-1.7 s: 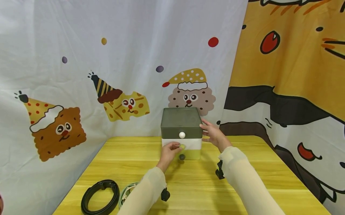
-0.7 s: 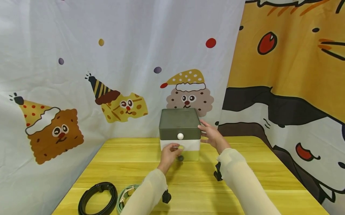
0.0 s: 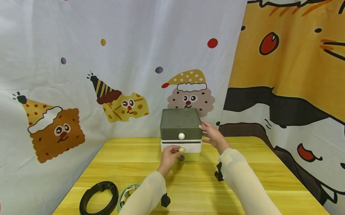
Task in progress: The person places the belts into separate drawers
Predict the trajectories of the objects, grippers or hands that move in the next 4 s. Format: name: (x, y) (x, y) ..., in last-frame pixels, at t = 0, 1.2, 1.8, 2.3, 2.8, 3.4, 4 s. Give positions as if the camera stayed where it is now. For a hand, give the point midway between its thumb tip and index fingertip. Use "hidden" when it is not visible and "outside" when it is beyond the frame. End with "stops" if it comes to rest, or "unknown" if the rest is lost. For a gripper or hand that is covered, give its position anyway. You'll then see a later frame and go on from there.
white drawer with yellow knob: (182, 148) (182, 152) (182, 154) stops
left hand: (183, 151) (183, 160) (183, 163) (184, 165) (184, 167) (177, 163) (161, 150)

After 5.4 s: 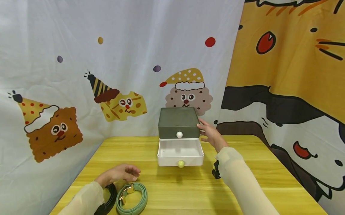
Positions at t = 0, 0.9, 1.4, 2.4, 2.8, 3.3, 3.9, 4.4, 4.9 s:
coiled green belt: (132, 198) (131, 199) (132, 198) (138, 169) (142, 159) (153, 150) (168, 149) (173, 148) (176, 149)
left hand: (138, 176) (137, 187) (137, 187) (138, 161) (139, 152) (148, 144) (161, 144) (166, 146) (168, 147)

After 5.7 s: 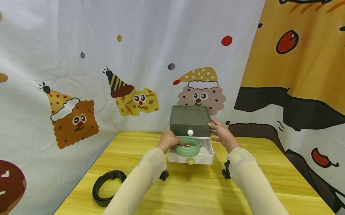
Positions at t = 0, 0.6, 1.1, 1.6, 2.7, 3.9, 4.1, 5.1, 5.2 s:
left hand: (179, 145) (181, 143) (180, 139) (182, 137) (187, 139) (188, 153) (188, 155) (192, 165) (192, 165)

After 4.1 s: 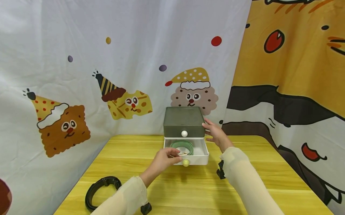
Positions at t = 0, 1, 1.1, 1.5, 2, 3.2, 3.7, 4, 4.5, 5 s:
white drawer with yellow knob: (187, 153) (186, 153) (186, 153) (186, 153) (186, 153) (185, 151) (185, 149) (185, 147) stops
left hand: (182, 157) (187, 166) (187, 167) (186, 166) (187, 165) (187, 160) (187, 157) (186, 154) (186, 152) (186, 151)

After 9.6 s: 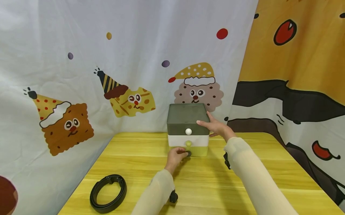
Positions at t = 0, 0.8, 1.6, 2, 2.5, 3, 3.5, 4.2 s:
left hand: (188, 153) (189, 154) (190, 154) (190, 154) (190, 157) (189, 159) (189, 161) (190, 164)

